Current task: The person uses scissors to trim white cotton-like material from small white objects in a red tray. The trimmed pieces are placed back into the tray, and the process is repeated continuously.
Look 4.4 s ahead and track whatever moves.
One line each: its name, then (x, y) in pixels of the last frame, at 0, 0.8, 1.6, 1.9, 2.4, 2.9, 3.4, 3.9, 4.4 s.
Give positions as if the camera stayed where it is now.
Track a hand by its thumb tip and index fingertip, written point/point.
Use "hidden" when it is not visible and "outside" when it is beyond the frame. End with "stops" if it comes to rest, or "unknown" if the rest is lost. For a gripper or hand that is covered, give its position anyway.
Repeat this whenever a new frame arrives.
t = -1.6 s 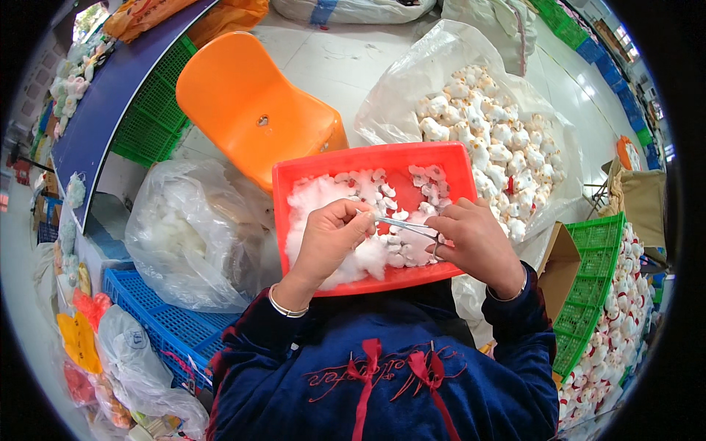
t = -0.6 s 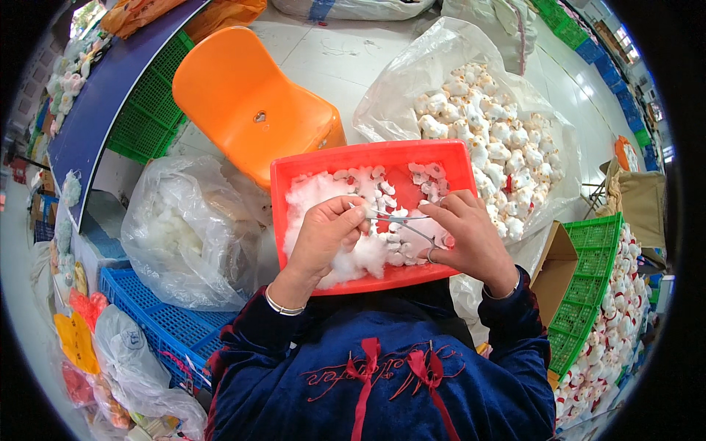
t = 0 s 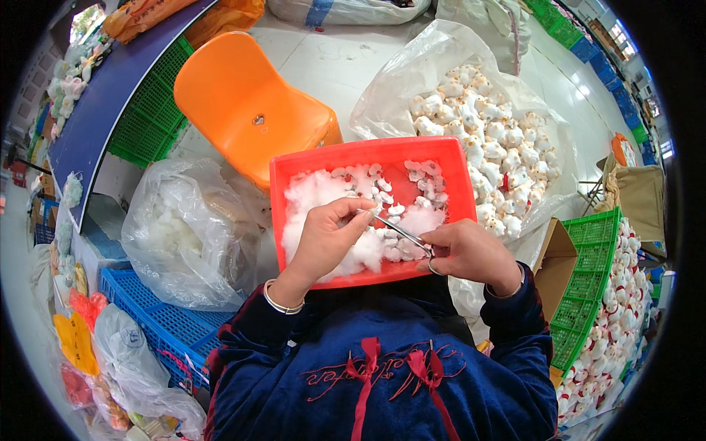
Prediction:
metal scissor-like forceps: (404, 234) (388, 237) (381, 241) (398, 239) (397, 242) (395, 246) (433, 219) (456, 182) (438, 183)
small white fabric toy part: (374, 209) (354, 209) (356, 212) (363, 221) (362, 228) (368, 231) (402, 211) hidden hidden
left hand: (369, 215)/(374, 206) (353, 220)/(356, 213) (358, 225)/(361, 217) (353, 229)/(362, 212) (353, 225)/(360, 219) (362, 229)/(369, 222) (354, 221)/(360, 212) (356, 216)/(360, 206) (355, 221)/(363, 215)
right hand: (428, 265)/(426, 250) (403, 273)/(410, 244) (387, 279)/(391, 261) (418, 265)/(418, 244) (424, 268)/(420, 236) (421, 272)/(416, 252) (457, 255)/(456, 229) (482, 205)/(479, 186) (471, 198)/(472, 194)

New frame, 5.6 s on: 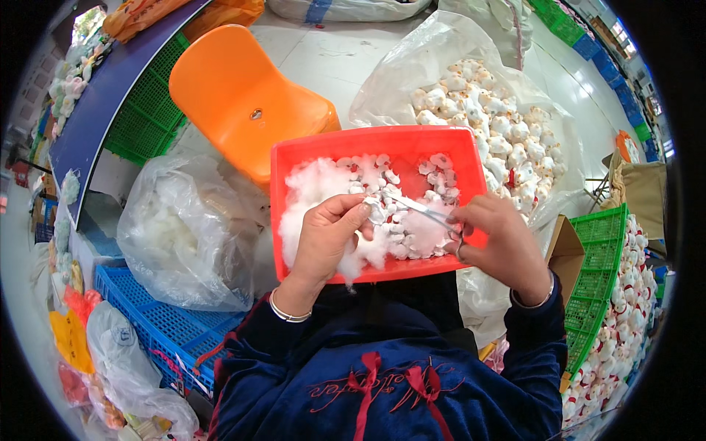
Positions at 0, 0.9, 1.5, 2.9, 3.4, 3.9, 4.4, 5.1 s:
metal scissor-like forceps: (427, 214) (410, 231) (407, 234) (419, 251) (429, 243) (437, 245) (429, 251) (431, 242)
small white fabric toy part: (371, 202) (376, 212) (374, 214) (377, 239) (383, 228) (392, 230) (383, 239) (386, 228)
left hand: (364, 209)/(371, 201) (366, 210)/(371, 209) (369, 213)/(373, 212) (374, 239)/(379, 237) (394, 246)/(406, 222) (375, 228)/(380, 220) (377, 243)/(380, 240) (383, 221)/(378, 238)
right hand: (454, 249)/(455, 226) (428, 264)/(431, 231) (425, 272)/(426, 247) (441, 285)/(439, 262) (455, 282)/(456, 259) (464, 280)/(469, 259) (460, 282)/(464, 262) (476, 265)/(479, 250)

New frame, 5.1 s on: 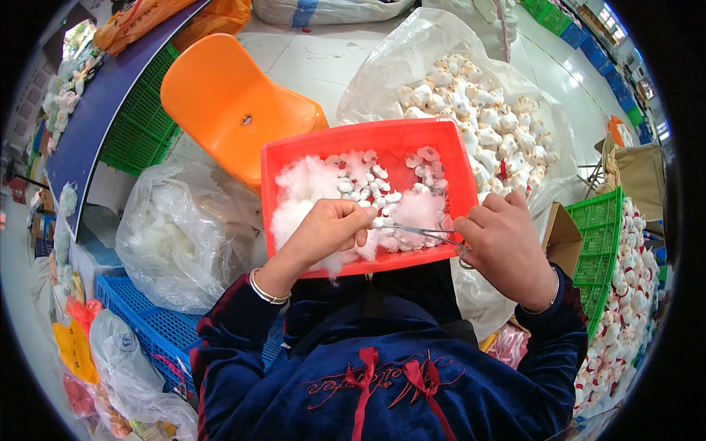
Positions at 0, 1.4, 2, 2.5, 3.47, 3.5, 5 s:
metal scissor-like forceps: (420, 232) (403, 238) (411, 244) (419, 254) (421, 249) (421, 249) (411, 229)
small white fabric toy part: (377, 223) (370, 220) (372, 229) (378, 247) (374, 238) (373, 237) (357, 190)
left hand: (372, 213)/(368, 231) (362, 219)/(369, 222) (362, 228)/(366, 230) (370, 247)/(371, 249) (370, 242)/(373, 236) (371, 242)/(373, 235) (346, 193)/(349, 180)
right hand: (467, 252)/(468, 237) (417, 286)/(423, 256) (428, 289)/(434, 257) (441, 297)/(427, 254) (441, 283)/(451, 267) (441, 283)/(451, 267) (443, 252)/(436, 234)

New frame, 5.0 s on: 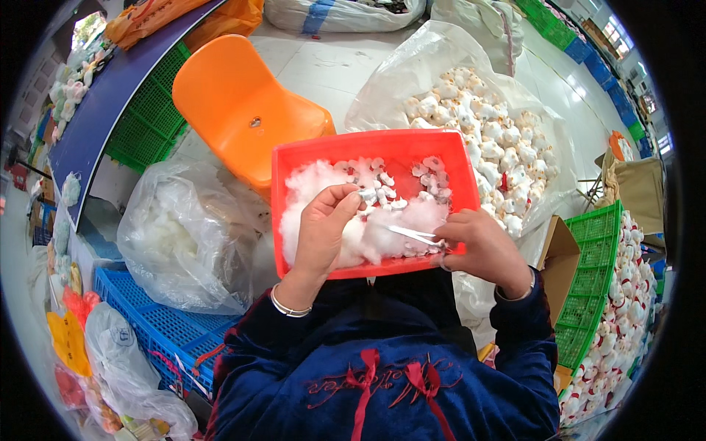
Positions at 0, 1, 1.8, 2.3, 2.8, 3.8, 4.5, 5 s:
metal scissor-like forceps: (416, 235) (419, 238) (423, 249) (443, 276) (409, 231) (414, 230) stops
small white fabric toy part: (365, 195) (374, 219) (385, 236) (397, 244) (360, 211) (360, 214) (356, 215) (369, 228)
tuft of white cotton stuffing: (383, 232) (391, 236) (396, 255) (400, 273) (383, 216) (381, 221) (375, 219) (380, 226)
left hand: (354, 197)/(358, 185) (374, 223)/(379, 216) (377, 244)/(385, 235) (381, 253)/(396, 244) (361, 211)/(367, 207) (360, 215)/(362, 217) (355, 215)/(359, 215) (365, 232)/(371, 228)
right hand: (445, 259)/(439, 241) (436, 271)/(437, 251) (441, 273)/(441, 249) (450, 308)/(434, 283) (442, 261)/(440, 218) (448, 257)/(447, 217) (445, 260)/(441, 214) (440, 251)/(435, 231)

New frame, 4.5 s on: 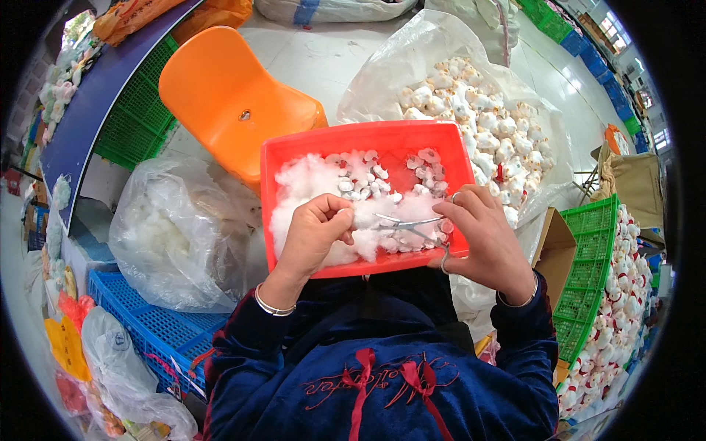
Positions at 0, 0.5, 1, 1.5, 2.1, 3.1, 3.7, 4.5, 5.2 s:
metal scissor-like forceps: (409, 226) (408, 220) (407, 226) (406, 230) (418, 238) (416, 238) (411, 228) (410, 227) (406, 224)
small white fabric toy part: (350, 211) (363, 224) (360, 218) (357, 210) (361, 215) (375, 220) (360, 218) (358, 214) (356, 207)
tuft of white cotton stuffing: (370, 215) (375, 222) (374, 220) (370, 219) (384, 216) (393, 227) (377, 221) (374, 218) hidden
left hand: (349, 211)/(353, 210) (360, 228)/(365, 224) (357, 219)/(363, 213) (356, 214)/(362, 208) (367, 219)/(369, 213) (375, 226)/(384, 215) (359, 214)/(365, 211) (363, 218)/(367, 207) (345, 200)/(351, 201)
right hand: (443, 257)/(438, 210) (437, 247)/(432, 226) (436, 252)/(430, 232) (438, 255)/(432, 236) (447, 261)/(448, 220) (441, 275)/(441, 233) (442, 260)/(441, 227) (441, 258)/(439, 217) (431, 260)/(434, 206)

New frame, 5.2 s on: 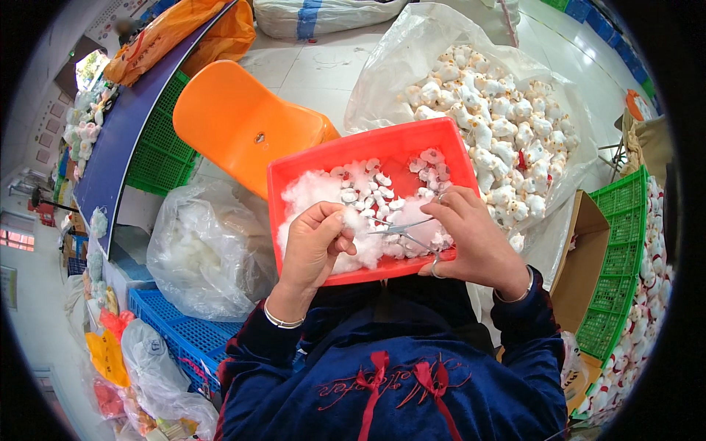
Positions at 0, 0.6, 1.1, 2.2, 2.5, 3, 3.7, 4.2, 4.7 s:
metal scissor-like forceps: (402, 229) (407, 226) (401, 228) (375, 224) (394, 218) (378, 226) (398, 222) (391, 221) (388, 229)
small white fabric toy part: (350, 217) (353, 220) (358, 217) (347, 195) (343, 198) (343, 196) (348, 207) (349, 208) (343, 215)
left hand: (338, 212)/(344, 213) (347, 216)/(352, 216) (348, 215)/(354, 209) (345, 208)/(345, 193) (338, 210)/(339, 197) (340, 207)/(336, 194) (340, 209)/(343, 203) (340, 210)/(343, 203) (339, 213)/(344, 209)
right hand: (432, 263)/(427, 208) (436, 255)/(429, 218) (432, 254)/(426, 234) (386, 259)/(395, 237) (414, 265)/(418, 231) (394, 266)/(404, 248) (428, 253)/(424, 218) (421, 249)/(416, 222) (425, 254)/(416, 222)

